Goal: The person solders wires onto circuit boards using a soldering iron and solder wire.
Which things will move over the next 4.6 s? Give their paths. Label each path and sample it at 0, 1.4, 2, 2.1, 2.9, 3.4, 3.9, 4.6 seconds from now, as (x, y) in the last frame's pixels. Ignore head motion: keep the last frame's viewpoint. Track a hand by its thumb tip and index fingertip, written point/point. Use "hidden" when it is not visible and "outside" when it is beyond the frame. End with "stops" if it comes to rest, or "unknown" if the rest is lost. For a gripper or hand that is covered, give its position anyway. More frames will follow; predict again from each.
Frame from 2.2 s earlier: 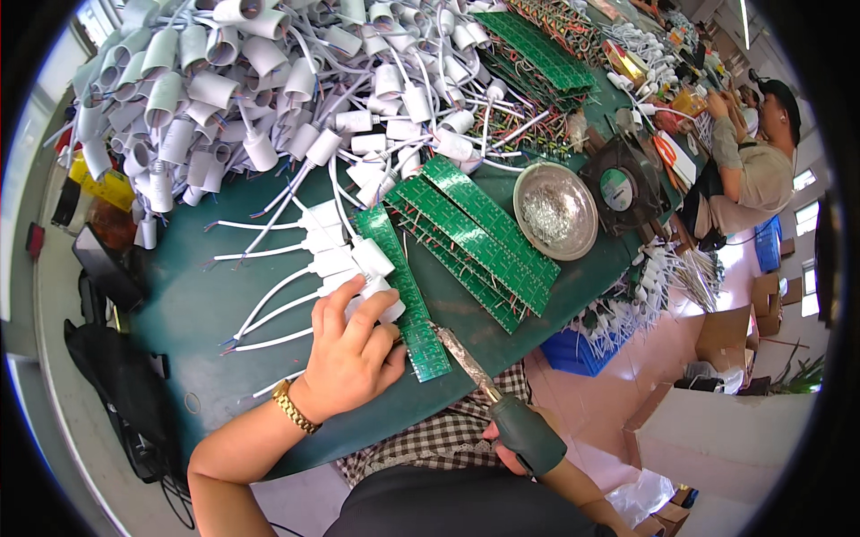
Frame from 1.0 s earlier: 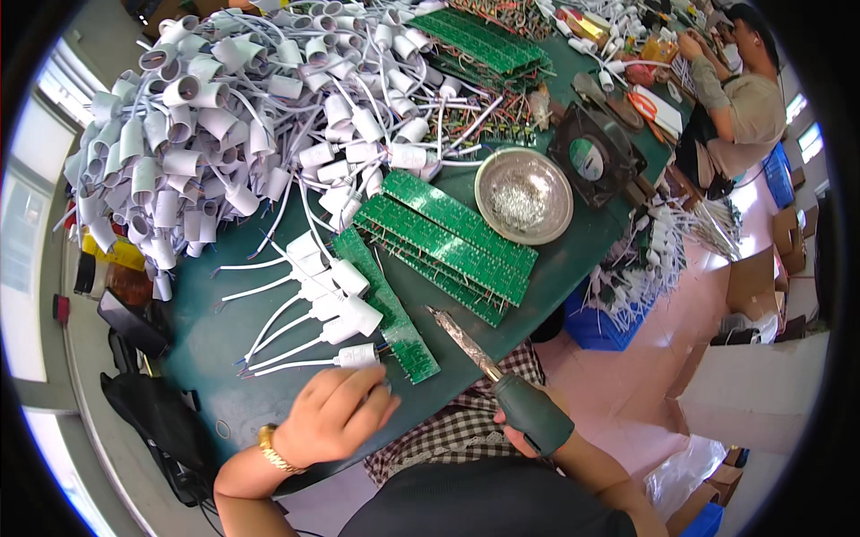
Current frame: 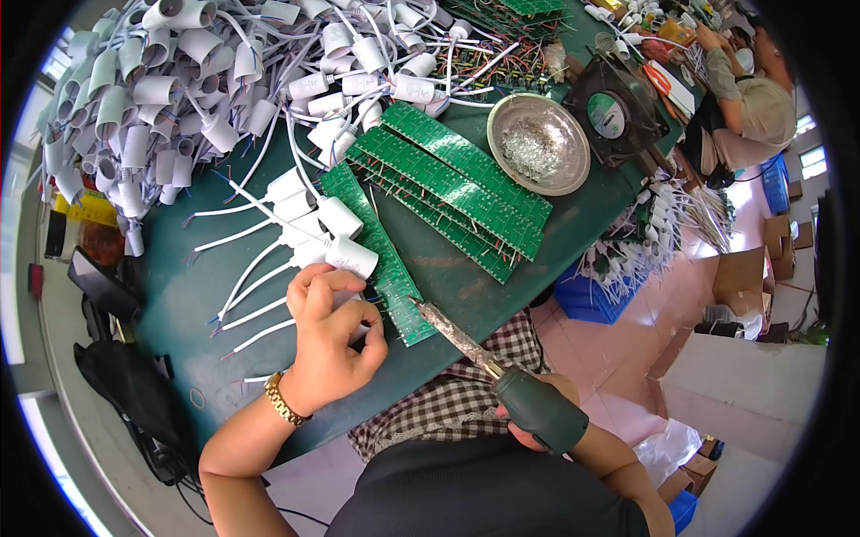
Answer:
green soldering gun: (531, 400) (520, 408) (549, 402) (549, 403) (534, 402) (538, 403) (521, 408) (539, 403)
right hand: (496, 411)/(500, 402) (499, 426)/(499, 399) (506, 429)/(508, 394) (508, 428)/(509, 393) (504, 413)/(503, 405) (507, 416)/(504, 407) (504, 429)/(500, 406) (507, 414)/(507, 403)

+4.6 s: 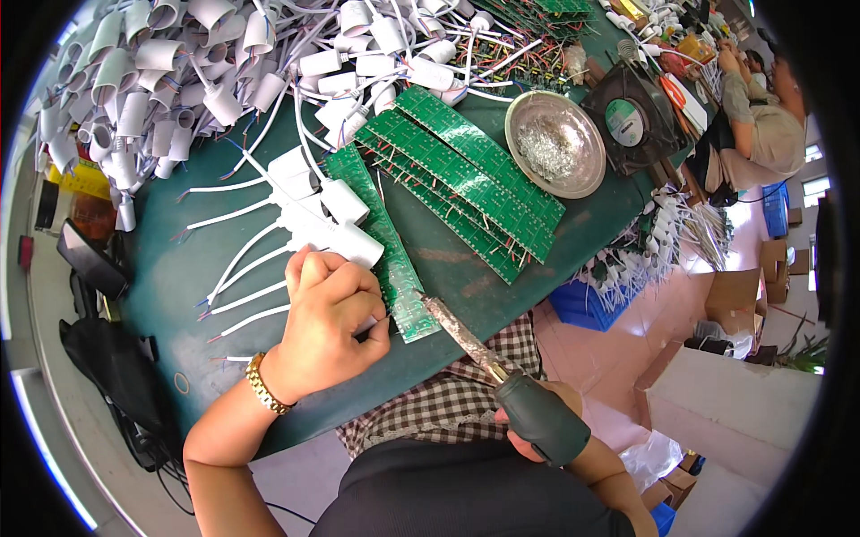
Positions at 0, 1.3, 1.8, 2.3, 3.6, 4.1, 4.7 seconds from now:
green soldering gun: (533, 407) (534, 384) (524, 386) (524, 406) (543, 419) (533, 417) (534, 421)
white wired lamp socket: (363, 324) (342, 292) (342, 292) (342, 292) hidden hidden hidden
white wired lamp socket: hidden (228, 152) (350, 378) (368, 353) stops
left hand: (373, 321)/(373, 319) (218, 166)/(200, 142) (366, 394)/(363, 386) (382, 342)/(384, 339) stops
right hand: (501, 415)/(501, 404) (508, 396)/(509, 386) (497, 382)/(497, 396) (496, 402)/(494, 404) (508, 442)/(512, 400) (506, 435)/(508, 420) (505, 437)/(508, 421)

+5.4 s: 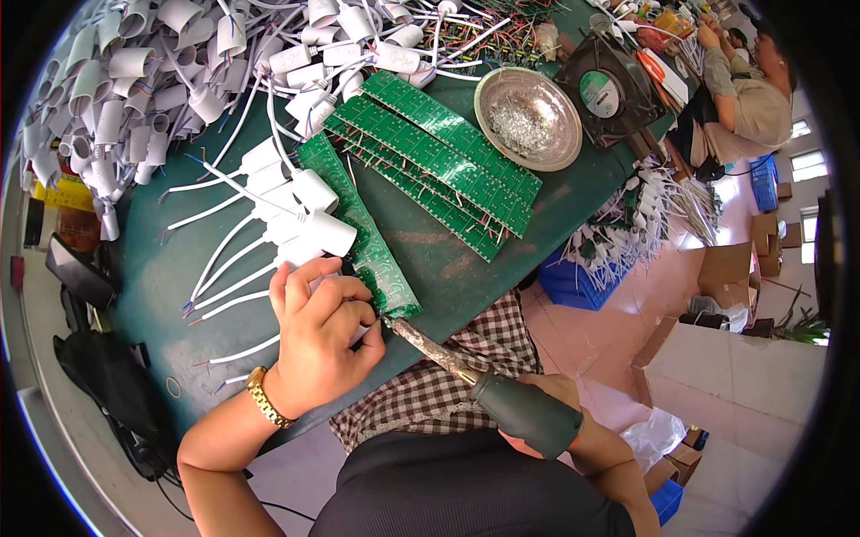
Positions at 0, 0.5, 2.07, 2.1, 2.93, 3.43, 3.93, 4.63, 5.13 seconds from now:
green soldering gun: (517, 407) (533, 401) (644, 349) (644, 355) (636, 392) (663, 366) (611, 323) (599, 318) (601, 311)
green circuit board strip: (435, 162) (435, 162) (435, 162) (435, 162) (435, 162) (435, 162) (440, 188) (431, 197) (442, 191)
green circuit board strip: hidden hidden hidden hidden hidden hidden hidden (411, 212) (357, 256)
left hand: (361, 325)/(365, 324) (364, 325)/(367, 325) (427, 430)/(435, 391) (466, 424)/(465, 382) (614, 289)/(631, 277) (408, 47)/(412, 13) (456, 217)/(463, 130) (413, 220)/(447, 155) (341, 290)/(382, 223)
right hand: (494, 433)/(499, 397) (496, 411)/(498, 407) (630, 345)/(633, 331) (631, 350)/(633, 337) (632, 386)/(630, 378) (654, 367)/(651, 351) (590, 344)/(581, 310) (572, 338)/(565, 308) (574, 331)/(569, 302)

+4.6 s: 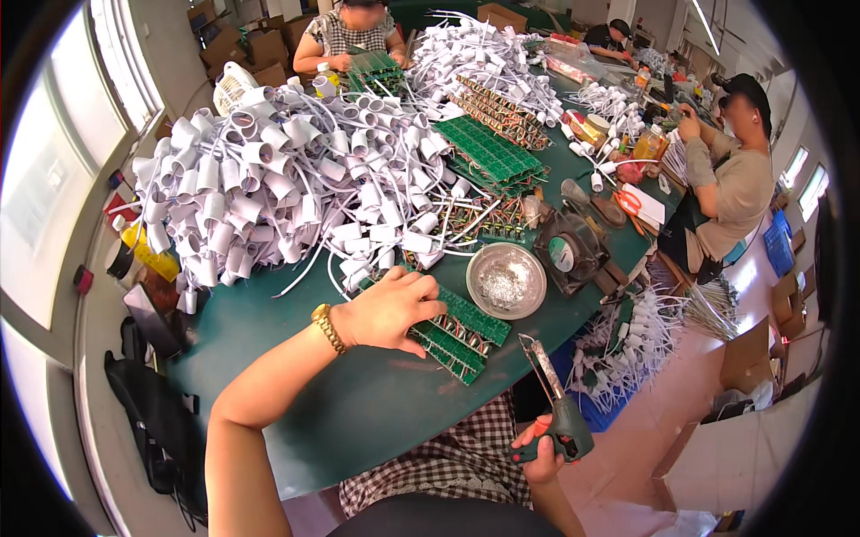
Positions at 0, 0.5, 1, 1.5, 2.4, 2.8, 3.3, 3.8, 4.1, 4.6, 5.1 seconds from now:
green soldering gun: (567, 423) (569, 418) (558, 414) (562, 410) (570, 393) (573, 389) (580, 381) (568, 389) (569, 393) (559, 400) (533, 406)
green circuit board strip: (419, 348) (380, 372) (386, 378) (400, 366) (408, 356) (408, 356) (419, 354) stops
green circuit board strip: hidden (371, 376) (373, 386) (373, 386) (376, 381) (363, 383) (400, 372) stops
green circuit board strip: hidden (358, 372) (358, 380) (359, 388) (359, 388) (328, 374) (374, 381) stops
white wired lamp socket: hidden hidden hidden hidden hidden hidden hidden (351, 264) (270, 287) (258, 304) (247, 321)
white wired lamp socket: hidden hidden hidden hidden hidden hidden hidden hidden (261, 291) (230, 359) (214, 366)
left hand: (420, 353)/(444, 310) (366, 394)/(398, 353) (395, 405)/(407, 362) (415, 391)/(411, 355) (362, 420)/(383, 379) (324, 422)/(361, 391) (407, 436)/(441, 379) (375, 275)/(361, 266) (292, 284)/(290, 282) (284, 336)/(256, 316) (255, 331)/(246, 309)
right hand: (542, 439)/(539, 418) (544, 434)/(542, 413) (535, 431)/(532, 411) (538, 427)/(536, 409) (549, 408)/(545, 391) (550, 407)/(547, 385) (562, 400)/(557, 379) (547, 410)/(545, 387) (544, 413)/(542, 389) (533, 420)/(530, 392) (509, 429)/(504, 404)

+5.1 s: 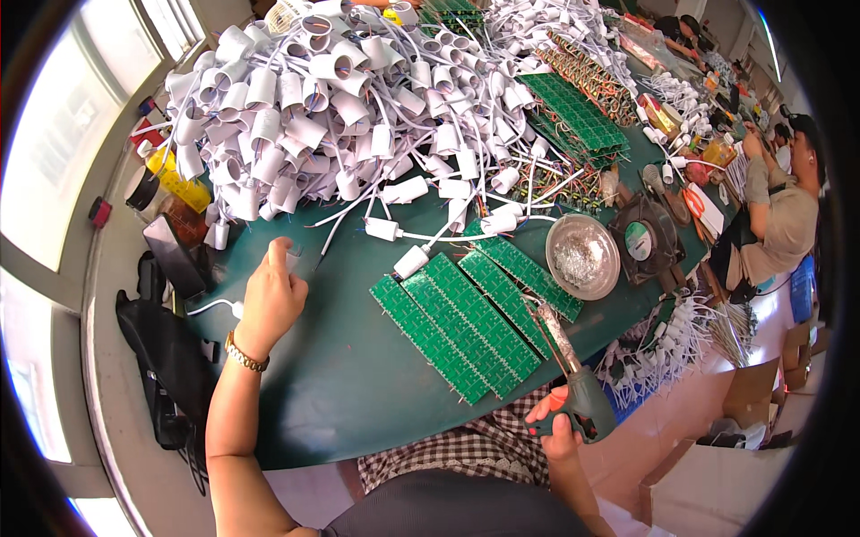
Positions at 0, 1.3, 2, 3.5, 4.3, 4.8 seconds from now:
green soldering gun: (586, 397) (548, 314) (508, 375) (518, 345) (513, 370) (523, 350)
white wired lamp socket: (289, 262) hidden (349, 306) stops
left hand: (297, 274)/(289, 248) (350, 301)/(350, 294) (366, 316)/(364, 310) stops
right hand: (560, 417)/(556, 389) (521, 368)/(503, 333) (484, 413)/(473, 386) (489, 392)/(480, 358) (486, 405)/(481, 391) (493, 399)/(485, 361)

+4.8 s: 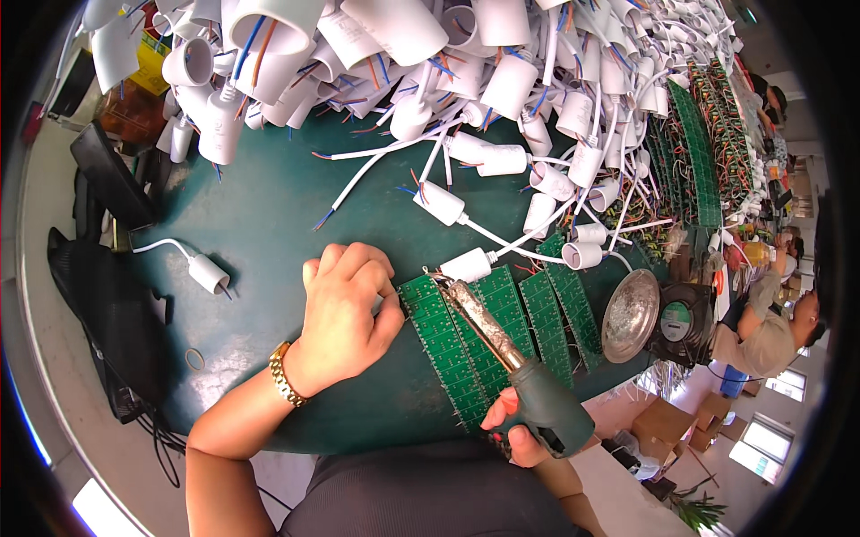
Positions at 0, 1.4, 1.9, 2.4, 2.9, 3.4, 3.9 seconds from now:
green soldering gun: (544, 400) (528, 378) (531, 391) (529, 413) (506, 418) stops
white wired lamp socket: (375, 303) (373, 280) stops
white wired lamp socket: (208, 274) (201, 240) (384, 351) (371, 318) (374, 318) stops
left hand: (380, 303)/(386, 301) (202, 254)/(205, 220) (385, 339)/(394, 334) (378, 309)/(382, 306) (383, 313)/(382, 313) stops
right hand: (499, 439)/(501, 394) (494, 425)/(484, 381) (494, 432)/(485, 390) (494, 445)/(489, 411) (469, 443)/(472, 426) (473, 443)/(474, 427) (476, 441)/(479, 433)

